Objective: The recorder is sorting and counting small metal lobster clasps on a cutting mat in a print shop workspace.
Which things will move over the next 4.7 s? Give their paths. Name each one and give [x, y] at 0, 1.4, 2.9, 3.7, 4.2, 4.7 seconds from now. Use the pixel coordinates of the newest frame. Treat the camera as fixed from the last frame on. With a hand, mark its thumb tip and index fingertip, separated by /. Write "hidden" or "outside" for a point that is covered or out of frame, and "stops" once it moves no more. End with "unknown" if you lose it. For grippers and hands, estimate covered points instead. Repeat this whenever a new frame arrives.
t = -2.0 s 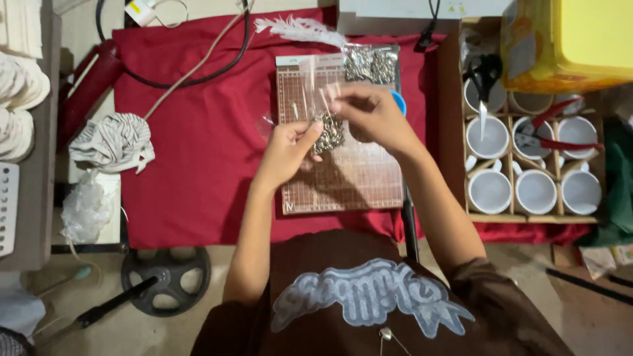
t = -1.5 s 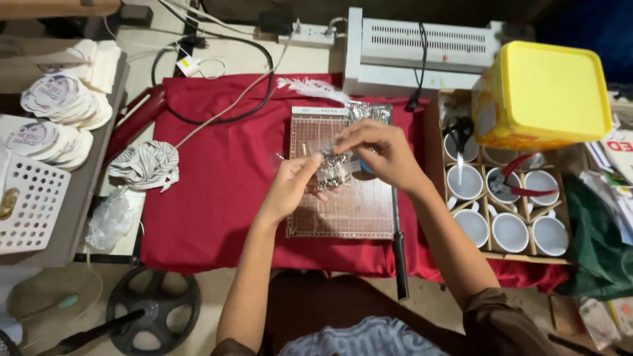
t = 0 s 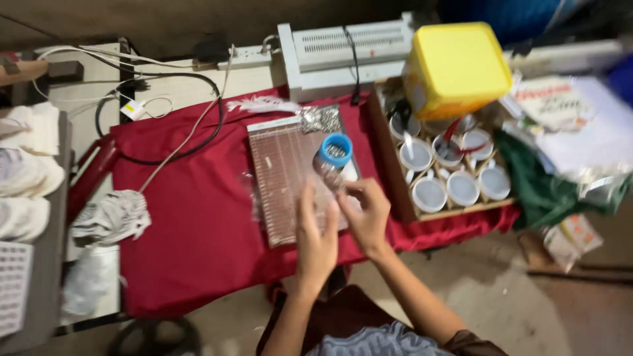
clear bag of metal clasps: [334, 180] [298, 152] [300, 141] [303, 148] [308, 147] [309, 144]
clear bag of metal clasps: [311, 120] [311, 120] [315, 131] [320, 148] stops
left hand: [333, 205]/[310, 183] [291, 149]/[287, 151] [320, 150]/[315, 148] [309, 162]/[293, 145] [313, 161]/[296, 144] [314, 158]/[300, 138]
right hand: [339, 194]/[345, 185] [378, 197]/[373, 190] [325, 143]/[322, 134] [330, 155]/[329, 138] [337, 143]/[339, 127] [343, 147]/[351, 136]

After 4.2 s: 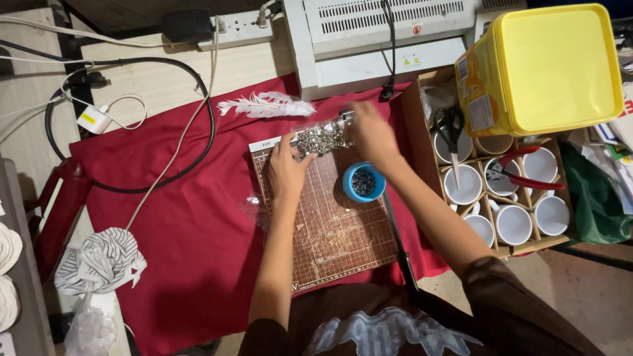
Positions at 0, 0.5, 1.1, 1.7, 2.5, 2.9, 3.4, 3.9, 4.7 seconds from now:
clear bag of metal clasps: [344, 133] [350, 129] [364, 128] [364, 131] [361, 125] [357, 124] [353, 126] stops
left hand: [315, 157]/[291, 133] [317, 154]/[296, 127] [341, 128]/[332, 112] [350, 130]/[352, 129] [356, 142]/[346, 125] [309, 154]/[293, 133] [312, 152]/[295, 130] [298, 168]/[290, 154] [325, 164]/[318, 138]
right hand: [346, 132]/[348, 108] [351, 130]/[362, 113] [373, 117]/[368, 114] [371, 145]/[368, 131] [364, 141]/[363, 136] [360, 133]/[366, 125] [355, 133]/[367, 120] [358, 130]/[364, 120] [358, 136]/[360, 120]

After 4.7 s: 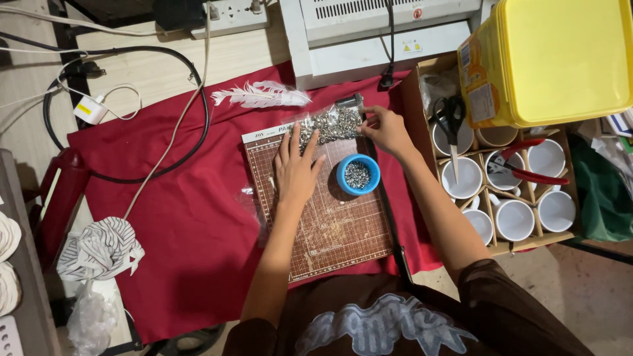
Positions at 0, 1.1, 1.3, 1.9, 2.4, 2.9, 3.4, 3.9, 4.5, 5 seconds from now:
clear bag of metal clasps: [310, 129] [299, 131] [288, 141] stops
empty clear plastic bag: [252, 203] [252, 203] [252, 203] [252, 203] [252, 203] [244, 202] [240, 205] [275, 186] [302, 195] [302, 195]
left hand: [324, 157]/[317, 131] [321, 161]/[312, 132] [298, 172]/[283, 147] [252, 253]/[233, 240] [283, 234]/[264, 228] [252, 215]/[248, 222] [230, 228]/[235, 216] [267, 220]/[259, 192] [280, 271]/[268, 253] [299, 335]/[302, 332]
right hand: [359, 129]/[363, 111] [360, 131]/[367, 105] [373, 134]/[379, 111] [408, 209]/[405, 192] [384, 256]/[379, 242] [384, 260]/[377, 248] [376, 229]/[369, 217] [358, 174]/[348, 167] [358, 173]/[352, 171] [358, 177]/[354, 175]

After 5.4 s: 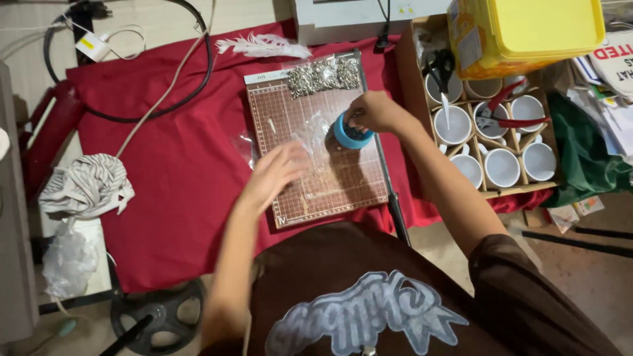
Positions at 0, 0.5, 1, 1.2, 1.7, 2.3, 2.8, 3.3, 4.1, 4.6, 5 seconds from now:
empty clear plastic bag: [312, 134] [312, 134] [312, 134] [312, 134] [309, 119] [301, 110] stops
handful of small metal clasps: [354, 121] [330, 123] [296, 162] [290, 161] [264, 169] [274, 163] [282, 166] [288, 168] [280, 166] [286, 163] [290, 164]
left hand: [284, 151]/[299, 144] [321, 121]/[334, 116] [288, 144]/[300, 141] [279, 143]/[297, 139] [259, 150]/[270, 138] [273, 150]/[290, 128] [280, 148]/[299, 136] [284, 148]/[305, 139] [279, 146]/[296, 136] [281, 143]/[302, 133] [284, 143]/[305, 132]
right hand: [355, 125]/[348, 121] [324, 127]/[316, 121] [298, 160]/[281, 152] [302, 145]/[293, 138] [301, 154]/[300, 129] [284, 155]/[283, 144] [314, 146]/[316, 141] [315, 162]/[315, 153] [325, 170]/[327, 164] [298, 160]/[300, 149] [295, 163]/[299, 154]

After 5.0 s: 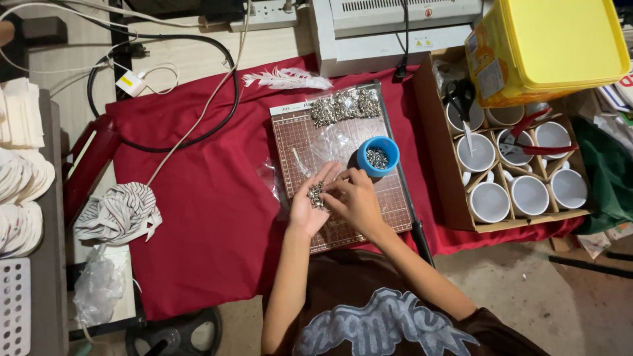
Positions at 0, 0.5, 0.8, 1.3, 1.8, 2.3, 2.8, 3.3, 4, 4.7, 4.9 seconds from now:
handful of small metal clasps: [316, 196] [296, 193] [296, 195] [309, 193] stops
left hand: [311, 175]/[332, 163] [290, 174]/[302, 161] [289, 175]/[302, 161] [297, 173]/[322, 159] [298, 173]/[316, 157] [297, 173]/[316, 157] [295, 174]/[312, 156] [301, 174]/[322, 160] [306, 175]/[325, 161] [300, 174]/[318, 160] [301, 174]/[320, 160]
right hand: [323, 197]/[328, 188] [369, 191]/[372, 184] [367, 204]/[366, 196] [329, 202]/[327, 191] [336, 199]/[338, 193] [309, 210]/[313, 197] [338, 200]/[340, 193] [318, 204]/[321, 192] [326, 200]/[328, 188] [343, 192]/[345, 187] [331, 190]/[333, 182]

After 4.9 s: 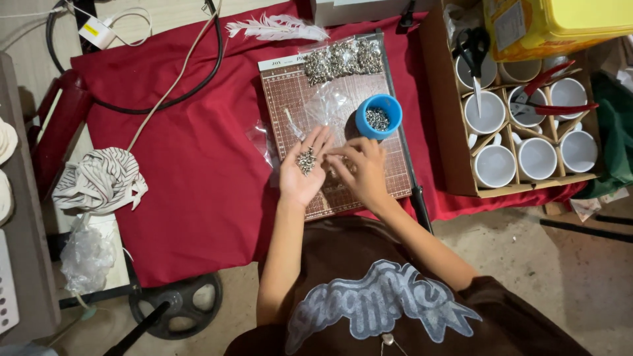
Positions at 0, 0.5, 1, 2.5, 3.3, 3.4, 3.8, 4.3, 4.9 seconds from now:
handful of small metal clasps: [306, 160] [306, 162] [309, 164] [310, 170] [317, 171] [318, 171] [319, 169] [314, 167] [312, 167]
left hand: [299, 142]/[319, 126] [301, 143]/[321, 127] [304, 145]/[325, 129] [305, 149]/[327, 135] [316, 152]/[337, 141] [317, 151]/[338, 141] [319, 149]/[336, 138] [314, 147]/[334, 135] [309, 148]/[330, 136]
right hand: [332, 160]/[334, 151] [333, 162]/[336, 152] [319, 172]/[321, 164] [340, 171]/[346, 164] [332, 160]/[331, 153] [333, 161]/[331, 153] [333, 157]/[332, 150] [328, 166]/[330, 156] [332, 162]/[335, 153]

